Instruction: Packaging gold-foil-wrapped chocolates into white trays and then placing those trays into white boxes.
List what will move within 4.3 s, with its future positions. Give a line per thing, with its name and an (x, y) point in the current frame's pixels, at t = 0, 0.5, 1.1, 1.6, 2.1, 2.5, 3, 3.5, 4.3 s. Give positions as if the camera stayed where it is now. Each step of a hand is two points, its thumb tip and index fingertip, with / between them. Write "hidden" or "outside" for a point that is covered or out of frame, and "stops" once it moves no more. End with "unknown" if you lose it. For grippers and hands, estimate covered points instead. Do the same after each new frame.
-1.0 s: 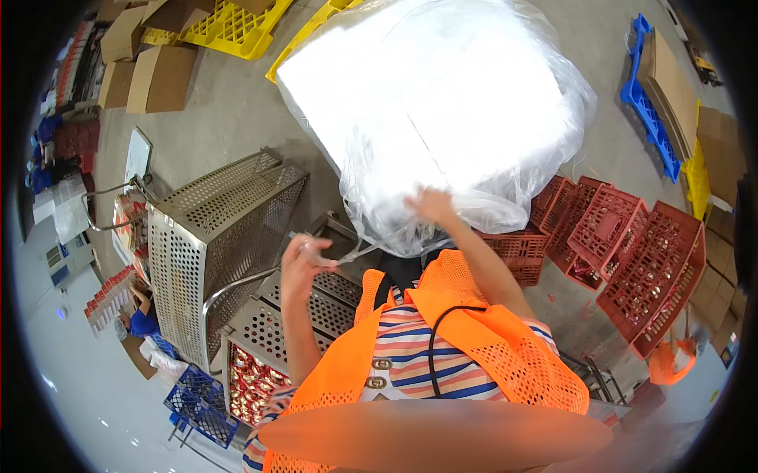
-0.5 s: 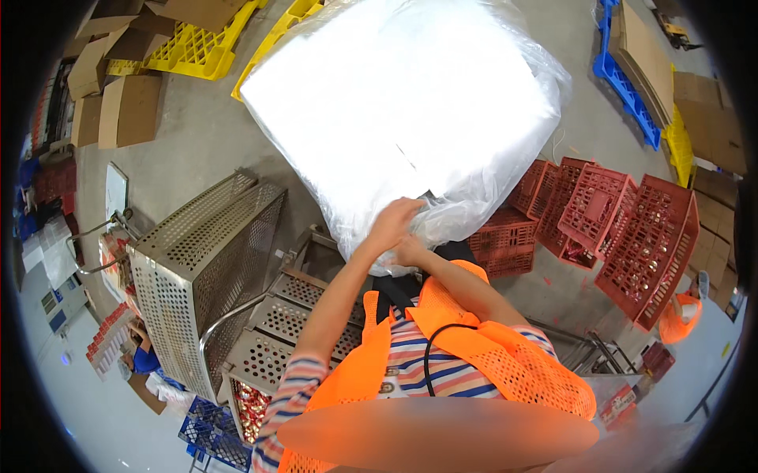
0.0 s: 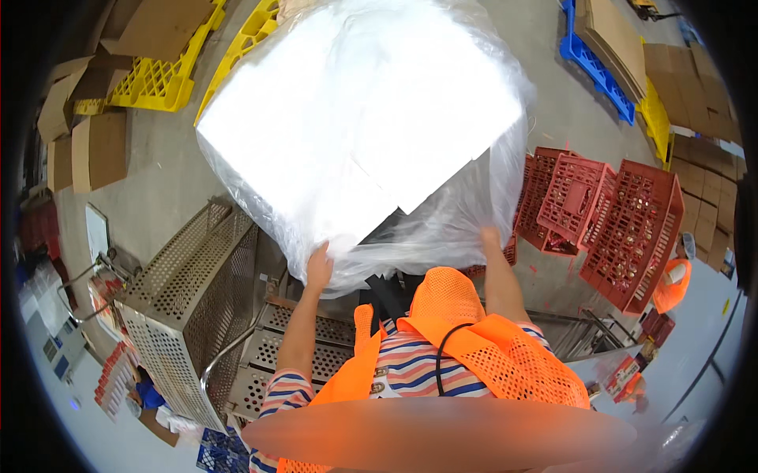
large clear plastic bag: (361, 166) (333, 160) stops
stack of white trays: (403, 148) (403, 148) (389, 134) (386, 133) (389, 135) (390, 136) (384, 137) (379, 137) (364, 146)
left hand: (320, 266)/(317, 251) (381, 228)/(382, 223) (388, 183)/(391, 180) (394, 184)/(391, 186) (391, 188)/(390, 188) (382, 192)/(383, 185) (370, 203)/(363, 195) (374, 198)/(367, 193) (384, 178)/(388, 183)
right hand: (459, 221)/(461, 222) (418, 195)/(419, 191) (409, 203)/(410, 199) (409, 199)/(407, 201) (409, 197)/(406, 199) (407, 196)/(410, 193) (390, 188)/(393, 183) stops

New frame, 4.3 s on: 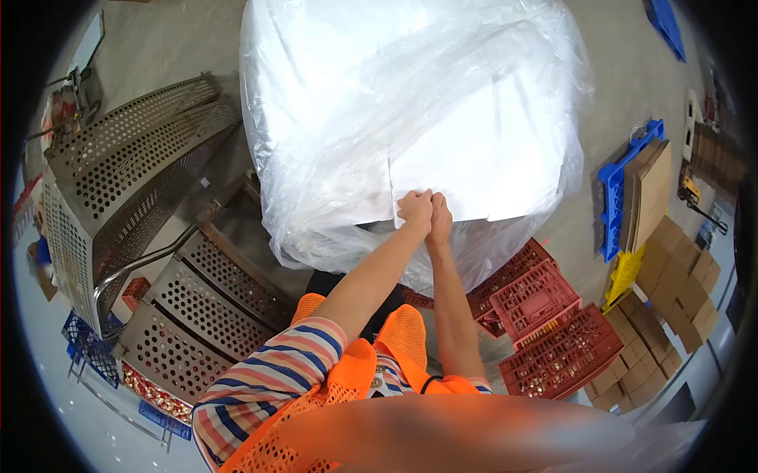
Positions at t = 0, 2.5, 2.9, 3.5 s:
large clear plastic bag: (397, 136) (406, 140) (361, 182) outside
stack of white trays: (444, 160) (638, 293) (639, 308) (196, 270)
left hand: (424, 193)/(423, 199) (371, 222)/(356, 196) (392, 251)/(381, 207) (99, 433)/(95, 426)

